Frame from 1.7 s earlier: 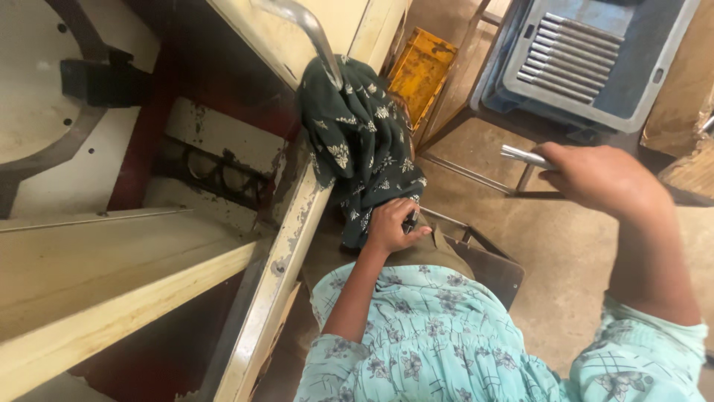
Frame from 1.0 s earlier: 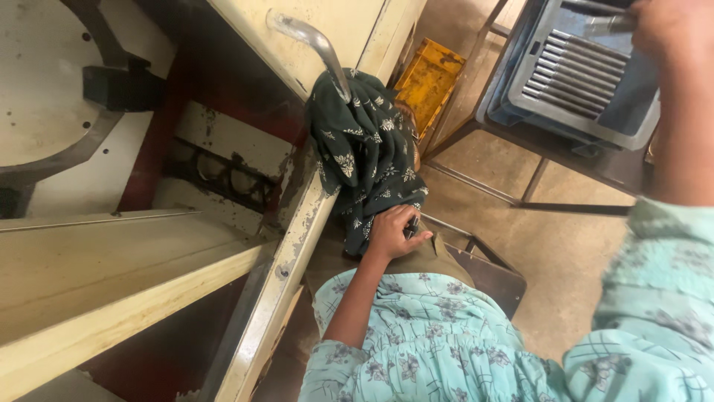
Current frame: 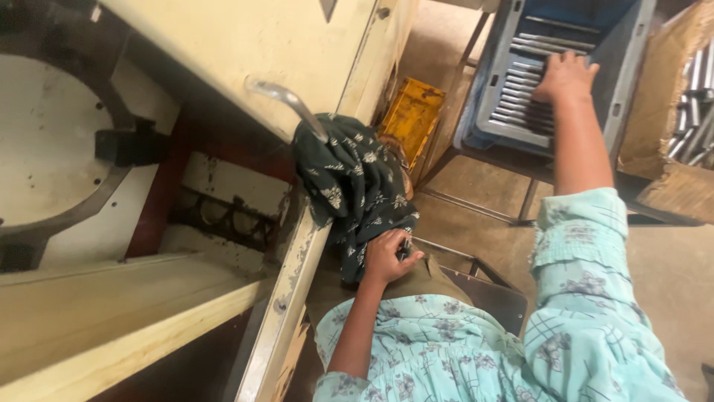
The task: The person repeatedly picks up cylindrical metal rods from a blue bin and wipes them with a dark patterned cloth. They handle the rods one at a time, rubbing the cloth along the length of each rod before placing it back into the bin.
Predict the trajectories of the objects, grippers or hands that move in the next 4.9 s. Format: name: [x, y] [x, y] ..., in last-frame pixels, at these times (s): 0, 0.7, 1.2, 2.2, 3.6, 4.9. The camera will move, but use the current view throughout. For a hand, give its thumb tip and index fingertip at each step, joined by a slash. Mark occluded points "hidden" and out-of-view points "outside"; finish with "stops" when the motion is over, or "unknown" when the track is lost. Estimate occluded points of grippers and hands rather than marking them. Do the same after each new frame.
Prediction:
shiny metal rods (second bunch): [532, 66] [534, 80] [540, 77] [564, 57] [540, 175] [417, 262]
right hand: [540, 95]/[556, 60] [540, 98]/[547, 80] [543, 96]/[548, 85] [538, 64]/[543, 58] [546, 161]/[524, 153] [457, 239]/[449, 259]

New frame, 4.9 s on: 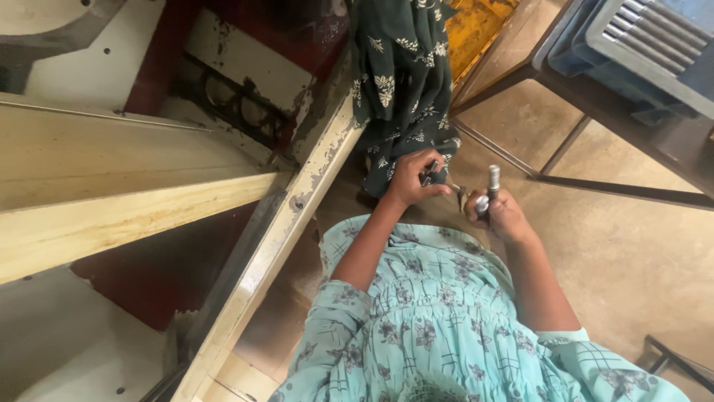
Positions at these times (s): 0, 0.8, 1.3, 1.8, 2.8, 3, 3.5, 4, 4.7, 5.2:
shiny metal rods (second bunch): [489, 198] [472, 215] [454, 182] [460, 194] [462, 183] [452, 181] [479, 205] [447, 193] [449, 195] [443, 204]
right hand: [492, 194]/[474, 213] [477, 215]/[459, 226] [448, 188]/[457, 190] [465, 199]/[459, 201] [461, 189]/[463, 191] [446, 187]/[453, 187] [494, 207]/[471, 213] [451, 192]/[446, 195] [445, 200]/[458, 208] [446, 210]/[454, 226]

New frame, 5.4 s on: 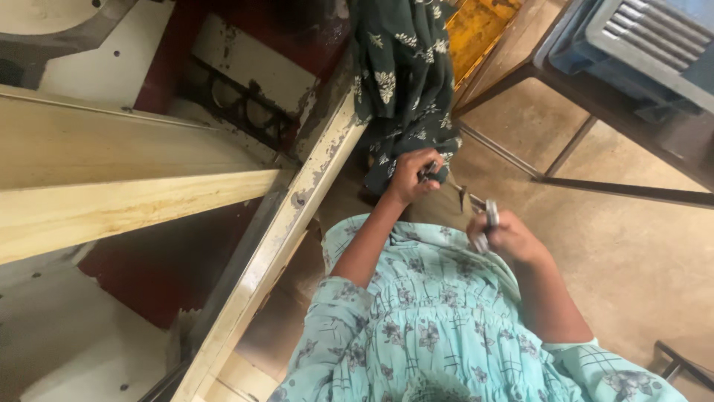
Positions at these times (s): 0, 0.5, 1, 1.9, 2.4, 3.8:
shiny metal rods (second bunch): [489, 226] [453, 181] [484, 203] [454, 185] [494, 214] [459, 211]
small dark metal tool: [431, 172] [433, 175] [463, 195] [434, 180] [439, 181] [449, 193]
left hand: [440, 186]/[433, 170] [456, 187]/[441, 162] [479, 206]/[465, 184] [458, 194]/[441, 169] [450, 191]/[443, 172] [461, 204]/[454, 186]
right hand: [498, 236]/[482, 238] [448, 187]/[451, 180] [477, 217]/[476, 215] [447, 192]/[456, 192] [509, 224]/[480, 223] [458, 226]/[456, 221]

